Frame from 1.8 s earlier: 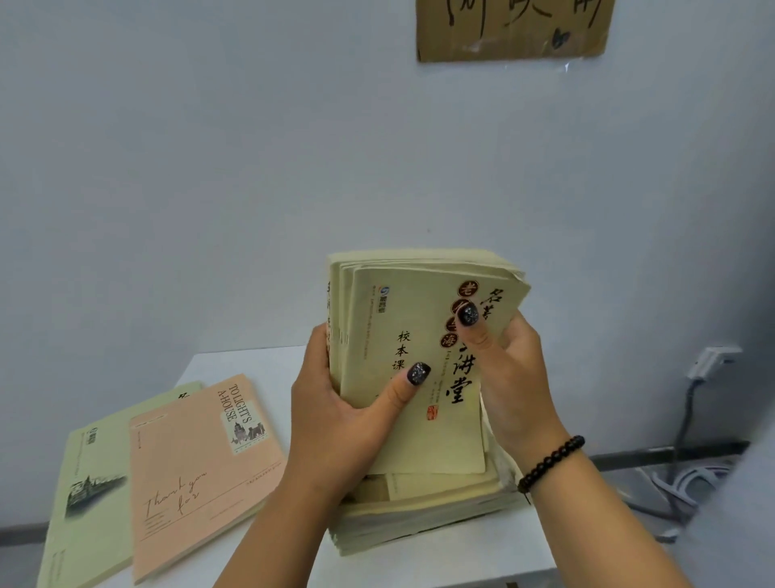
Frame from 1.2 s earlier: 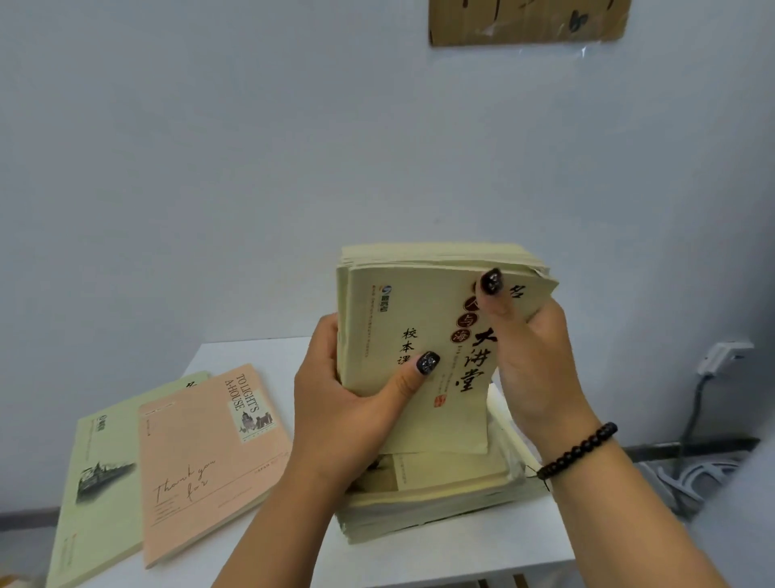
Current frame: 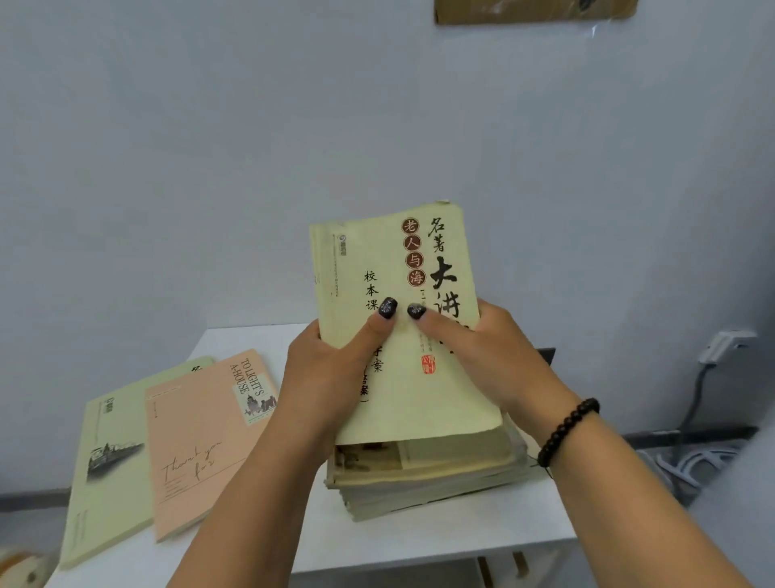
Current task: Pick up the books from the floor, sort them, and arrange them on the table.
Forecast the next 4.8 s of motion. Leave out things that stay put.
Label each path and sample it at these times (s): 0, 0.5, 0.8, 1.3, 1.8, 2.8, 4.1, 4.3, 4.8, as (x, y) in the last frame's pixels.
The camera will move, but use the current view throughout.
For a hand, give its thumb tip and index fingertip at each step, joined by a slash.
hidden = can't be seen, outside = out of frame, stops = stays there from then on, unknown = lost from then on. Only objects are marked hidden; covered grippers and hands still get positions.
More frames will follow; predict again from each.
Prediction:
bundle of pale yellow booklets: (400, 321) (393, 366) (390, 384) (360, 386) (360, 386) (360, 386) hidden hidden hidden
pink notebook: (208, 436) (208, 436) (208, 436) (214, 443) (132, 457) (169, 431) (217, 459) (217, 459) hidden
pale green book with a building picture: (111, 461) (111, 461) (111, 461) (89, 424) (107, 386) (175, 312) (195, 572) hidden hidden
left hand: (394, 308)/(383, 314) (372, 359)/(356, 369) (374, 347)/(329, 351) (214, 398)/(146, 397) (151, 455)/(122, 460) (168, 436)/(122, 419) outside outside outside
right hand: (411, 310)/(408, 314) (427, 361)/(436, 388) (426, 379)/(436, 364) (309, 369)/(318, 350) (173, 472)/(227, 435) (232, 425)/(236, 426) outside outside outside

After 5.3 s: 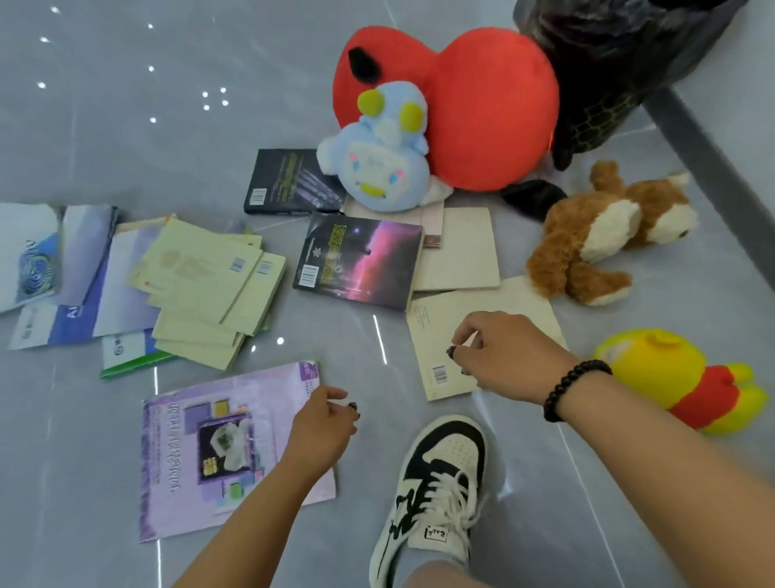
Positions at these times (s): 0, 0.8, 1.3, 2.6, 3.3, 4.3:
dark book with pink galaxy cover: (360, 259) (350, 253) (352, 241) (300, 329) (301, 321) hidden
purple textbook: (228, 449) (228, 449) (228, 449) (228, 449) (227, 441) (338, 352)
left hand: (348, 408)/(348, 397) (300, 336)/(305, 332) (336, 300)/(330, 296) (201, 387)/(195, 382) (144, 406)/(138, 447) (204, 321)/(215, 335)
right hand: (449, 346)/(451, 348) (365, 282)/(363, 292) (370, 249)/(374, 266) (333, 333)/(337, 317) (298, 381)/(298, 366) (368, 314)/(375, 322)

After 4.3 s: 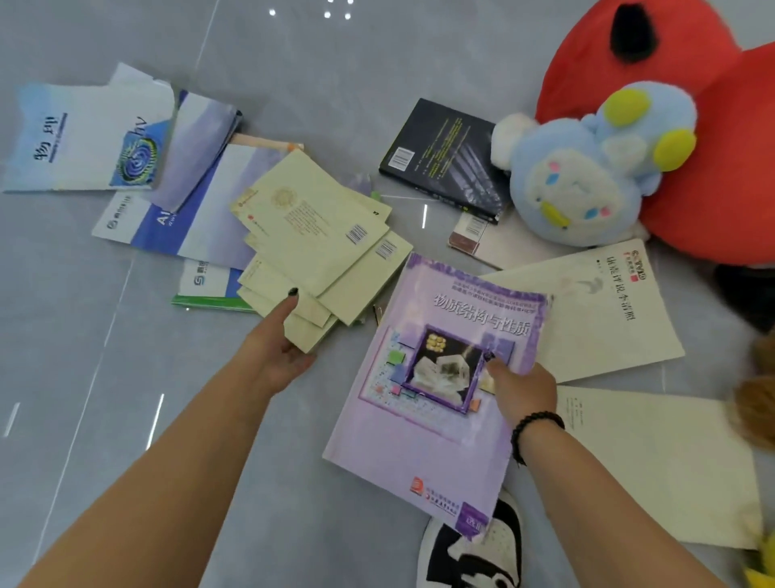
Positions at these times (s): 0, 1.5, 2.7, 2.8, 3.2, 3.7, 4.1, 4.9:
purple textbook: (438, 386) (439, 468) outside outside hidden hidden hidden hidden
blue-and-white brochure with green booklet: (212, 286) (384, 257) hidden hidden hidden hidden hidden hidden
pale yellow book with a teapot picture: (310, 222) (448, 335) outside outside hidden hidden hidden hidden
pale yellow Eugenie Grandet book: (367, 276) (491, 426) outside hidden hidden hidden hidden hidden
pale yellow Fortress Besieged book: (285, 295) (381, 345) outside hidden hidden hidden hidden hidden
pale yellow book with an ink blot: (297, 330) (359, 403) outside hidden hidden hidden hidden hidden
left hand: (305, 294)/(307, 309) (412, 352)/(390, 350) outside outside unknown
right hand: (490, 356)/(498, 371) (490, 363)/(500, 368) outside unknown

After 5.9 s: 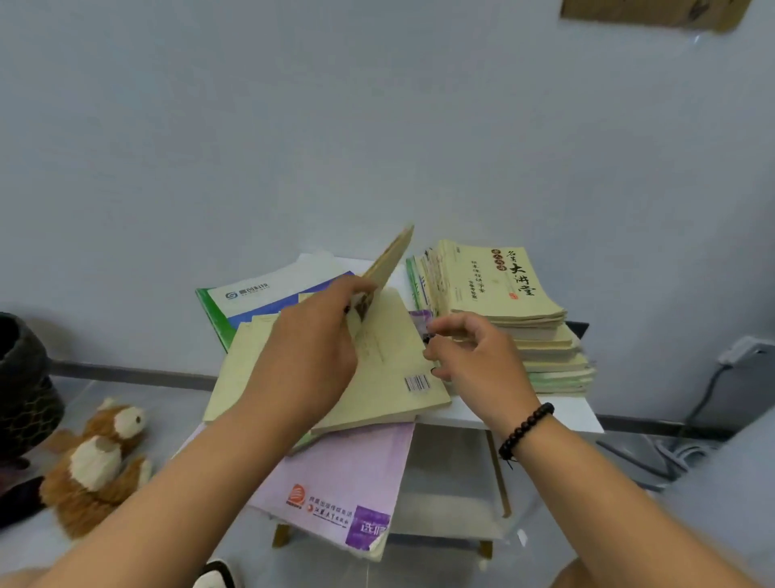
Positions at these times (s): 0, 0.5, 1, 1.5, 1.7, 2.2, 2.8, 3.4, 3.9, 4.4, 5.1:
pale yellow book with a teapot picture: (381, 273) (357, 284) (479, 244) (529, 256) (532, 255) (431, 360) (402, 162) (385, 193) (376, 186) (398, 182) hidden
pale yellow Eugenie Grandet book: (387, 370) (387, 370) (364, 342) (384, 312) (311, 269) (377, 294) (382, 260) (373, 262) (367, 263) (394, 283) (503, 285)
pale yellow Fortress Besieged book: (266, 330) (266, 330) (266, 330) (266, 330) (266, 330) (266, 330) (266, 330) (266, 330) (266, 330) (266, 330) (345, 340)
left hand: (336, 307)/(377, 274) (302, 295)/(310, 276) (420, 422)/(395, 378) (383, 327)/(387, 323) (208, 249)/(254, 267) (305, 302)/(331, 292) (348, 284)/(323, 263) (365, 260)/(332, 237) (365, 270)/(336, 258) (366, 285)/(357, 278) (386, 375)/(367, 320)
right hand: (427, 338)/(428, 325) (388, 305)/(386, 274) (496, 269)/(504, 244) (538, 279)/(553, 260) (539, 282)/(557, 261) (411, 314)/(419, 292) (398, 291)/(401, 264) (392, 262)/(397, 245) (372, 285)/(373, 268) (407, 313)/(411, 290) (507, 304)/(512, 282)

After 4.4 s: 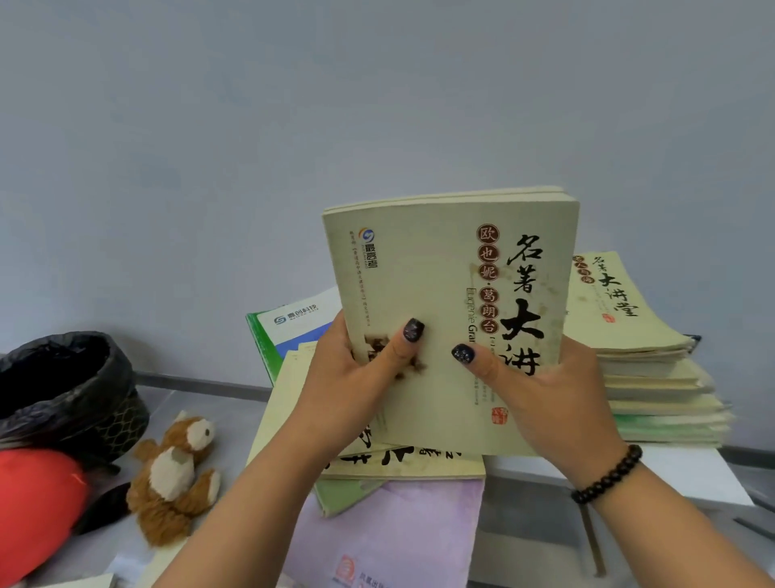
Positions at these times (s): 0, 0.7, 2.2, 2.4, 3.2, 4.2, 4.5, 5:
pale yellow Eugenie Grandet book: (454, 321) (629, 322) (426, 429) (427, 362) (435, 331) (495, 332) (495, 337) (505, 329)
pale yellow Fortress Besieged book: (375, 446) (393, 379) (362, 573) (399, 207) (434, 211) hidden hidden hidden
pale yellow book with an ink blot: (400, 464) (400, 464) (400, 464) (400, 464) (400, 464) (363, 413) (355, 415) (361, 376)
left hand: (419, 322)/(408, 308) (448, 422)/(422, 350) (392, 358)/(392, 393) (356, 308)/(370, 330) (415, 341)/(387, 330) (329, 399)/(286, 362) (294, 369)/(273, 389) (312, 352)/(317, 341)
right hand: (472, 360)/(476, 325) (615, 347)/(617, 312) (443, 411)/(437, 402) (443, 371)/(439, 340) (445, 366)/(446, 310) (505, 335)/(515, 303) (508, 334)/(517, 303) (516, 318)/(520, 290)

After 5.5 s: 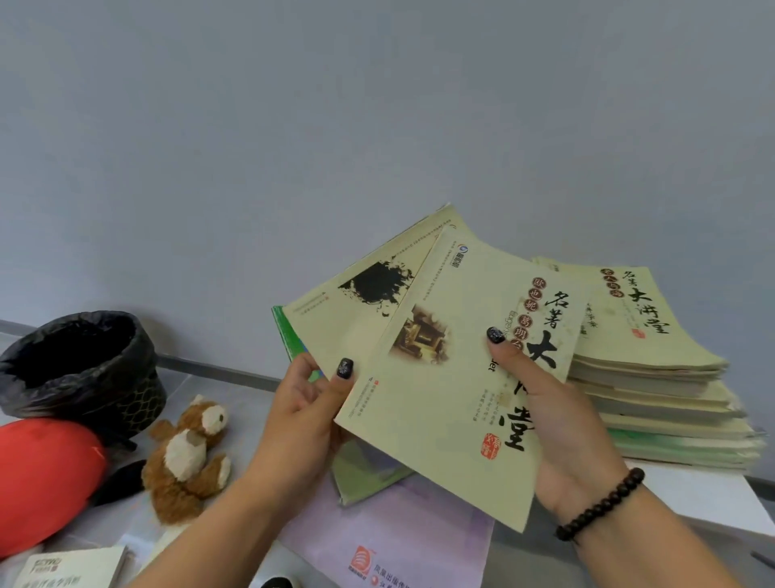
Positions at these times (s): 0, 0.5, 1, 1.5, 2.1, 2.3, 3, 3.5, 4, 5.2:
blue-and-white brochure with green booklet: (369, 467) (369, 467) (369, 467) (369, 467) (369, 467) (369, 467) (369, 467) (369, 467) (369, 467) (374, 364)
pale yellow Eugenie Grandet book: (466, 370) (466, 380) (457, 261) (439, 334) (431, 344) (433, 342) (528, 269) (612, 295) stops
pale yellow book with an ink blot: (369, 297) (367, 317) (318, 218) (446, 246) (429, 229) (428, 228) (540, 314) (607, 365) (569, 353) (569, 353)
left hand: (358, 356)/(354, 347) (344, 341)/(341, 319) (395, 313)/(383, 288) (408, 333)/(387, 315) (396, 339)/(382, 331) (385, 335)/(379, 327) (354, 247)/(431, 310) (401, 292)/(441, 339) (395, 315)/(416, 333) (317, 357)/(326, 352)
right hand: (482, 347)/(472, 340) (490, 353)/(486, 338) (468, 273)/(486, 236) (458, 359)/(469, 309) (435, 373)/(457, 321) (429, 379)/(458, 329) (574, 273)/(550, 273) (635, 291)/(626, 309) (618, 291)/(617, 263) (358, 492)/(342, 437)

